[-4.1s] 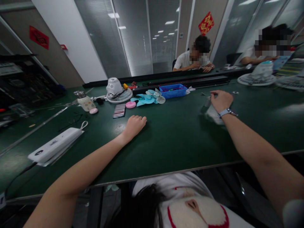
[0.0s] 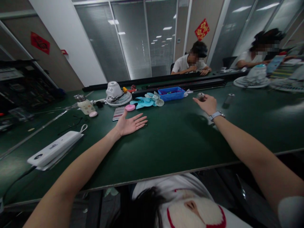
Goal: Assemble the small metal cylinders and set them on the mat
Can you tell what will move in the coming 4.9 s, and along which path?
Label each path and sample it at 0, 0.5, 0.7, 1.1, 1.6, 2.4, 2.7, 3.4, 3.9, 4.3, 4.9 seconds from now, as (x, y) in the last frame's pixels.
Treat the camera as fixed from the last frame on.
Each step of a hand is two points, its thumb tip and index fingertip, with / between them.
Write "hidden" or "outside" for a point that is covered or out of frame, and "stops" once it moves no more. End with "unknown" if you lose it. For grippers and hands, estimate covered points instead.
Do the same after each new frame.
small metal cylinder: (201, 98) (204, 103) (203, 104) (203, 104) (203, 104) (203, 104) (203, 104) (203, 104) (203, 104) (204, 104) (161, 119)
left hand: (130, 110)/(142, 114) (131, 112)/(143, 116) (132, 113)/(143, 116) (136, 118)/(138, 115) (136, 118)/(138, 115) (136, 118)/(138, 115) (136, 118)/(138, 115) (136, 118)/(138, 116) (136, 118)/(138, 116) (146, 122)/(147, 121) (153, 126)/(152, 118)
right hand: (194, 99)/(199, 98) (198, 104)/(207, 99) (181, 104)/(184, 96) (152, 133)/(145, 127) (150, 130)/(146, 130) (207, 97)/(205, 93) (206, 98)/(203, 95) (207, 98)/(203, 95) (205, 99)/(203, 97) (198, 105)/(204, 102) (159, 124)/(160, 117)

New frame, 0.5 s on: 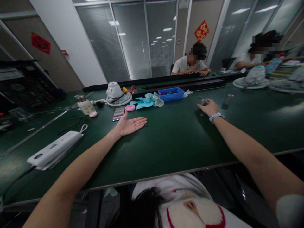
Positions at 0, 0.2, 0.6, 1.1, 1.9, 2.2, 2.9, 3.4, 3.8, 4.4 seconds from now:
small metal cylinder: (204, 103) (202, 104) (202, 104) (202, 104) (202, 104) (202, 104) (202, 104) (202, 104) (204, 105) (161, 119)
left hand: (131, 112)/(143, 117) (132, 113)/(143, 117) (136, 118)/(138, 115) (136, 118)/(138, 115) (136, 118)/(138, 116) (136, 118)/(138, 116) (136, 118)/(138, 116) (136, 119)/(138, 116) (146, 123)/(147, 122) (153, 126)/(152, 119)
right hand: (198, 105)/(206, 100) (180, 105)/(184, 97) (152, 133)/(145, 127) (150, 130)/(145, 130) (207, 98)/(204, 94) (206, 99)/(203, 96) (206, 99)/(203, 96) (205, 99)/(202, 98) (198, 106)/(203, 103) (159, 124)/(159, 118)

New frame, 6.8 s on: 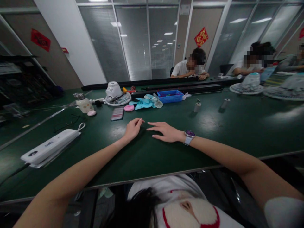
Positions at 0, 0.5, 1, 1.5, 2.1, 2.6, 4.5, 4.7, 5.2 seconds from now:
small metal cylinder: (197, 107) (197, 107) (197, 107) (197, 107) (199, 105) (184, 105) (195, 103) (198, 106) (196, 108)
tiny dark metal insert: (149, 129) (150, 130) (197, 101) (197, 101) hidden hidden (149, 129) stops
left hand: (142, 119)/(144, 123) (142, 119)/(144, 123) (143, 119)/(145, 124) (143, 119)/(145, 124) (150, 127)/(148, 130) (153, 130)/(149, 134) (144, 122)/(142, 125) (144, 125)/(140, 129) (144, 126)/(141, 130)
right hand: (154, 135)/(147, 130) (154, 130)/(150, 130) (199, 101)/(197, 100) (200, 101)/(197, 101) (194, 106)/(199, 101) (179, 107)/(182, 105) (190, 103)/(191, 103) (193, 106)/(196, 106) (167, 115)/(166, 109)

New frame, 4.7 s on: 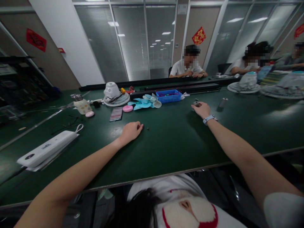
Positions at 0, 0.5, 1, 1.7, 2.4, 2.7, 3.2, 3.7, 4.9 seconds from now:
small metal cylinder: (196, 105) (195, 107) (195, 107) (195, 107) (195, 107) (195, 107) (195, 107) (196, 105) (154, 127)
tiny dark metal insert: (148, 129) (148, 129) (168, 116) (192, 100) (194, 100) (193, 100) (193, 101) hidden (155, 123)
left hand: (143, 125)/(139, 129) (143, 126)/(140, 130) (143, 126)/(140, 130) (143, 126)/(140, 130) (143, 126)/(140, 130) (143, 126)/(140, 130) (143, 126)/(140, 130) (143, 126)/(140, 130) (153, 123)/(152, 122)
right hand: (192, 106)/(195, 105) (166, 115)/(165, 108) (152, 134)/(144, 133) (197, 102)/(192, 100) (199, 102)/(193, 101) (198, 102)/(193, 101) (197, 102)/(192, 101) (192, 105)/(197, 100) (151, 134)/(151, 128)

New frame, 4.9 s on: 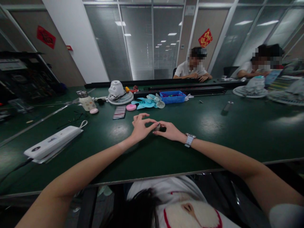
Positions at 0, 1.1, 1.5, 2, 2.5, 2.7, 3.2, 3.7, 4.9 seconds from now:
small metal cylinder: (157, 127) (198, 107) (196, 110) (196, 110) (196, 110) (196, 110) (196, 110) (196, 110) (156, 126)
tiny dark metal insert: (158, 124) (148, 127) (148, 127) (151, 128) (197, 102) (197, 102) hidden hidden (155, 120)
left hand: (156, 123)/(155, 123) (146, 121)/(146, 120) (141, 117)/(141, 118) (142, 117)/(141, 119) (143, 118)/(142, 120) (143, 118)/(142, 120) (143, 118)/(142, 121) (144, 119)/(143, 121) (154, 120)/(155, 121)
right hand: (154, 134)/(153, 128) (192, 108)/(195, 107) (168, 116)/(169, 108) (159, 127)/(151, 128) (201, 105)/(197, 102) (200, 104)/(196, 102) (198, 105)/(194, 103) (194, 105)/(196, 101) (153, 135)/(154, 120)

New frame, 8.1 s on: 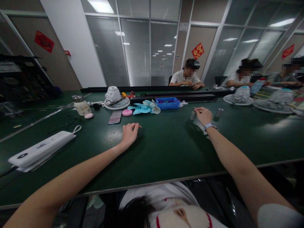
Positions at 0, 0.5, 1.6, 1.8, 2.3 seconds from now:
small metal cylinder: (193, 116) (193, 116) (152, 132) (151, 132) (166, 117)
tiny dark metal insert: (194, 110) hidden hidden (151, 128) (146, 132)
left hand: (138, 124)/(141, 128) (139, 124)/(141, 128) (151, 130)/(151, 130) (150, 126)/(150, 126) (145, 131)/(144, 132)
right hand: (195, 110)/(195, 110) (192, 111)/(194, 111) (148, 139)/(147, 120) (148, 139)/(147, 120) (164, 119)/(168, 104)

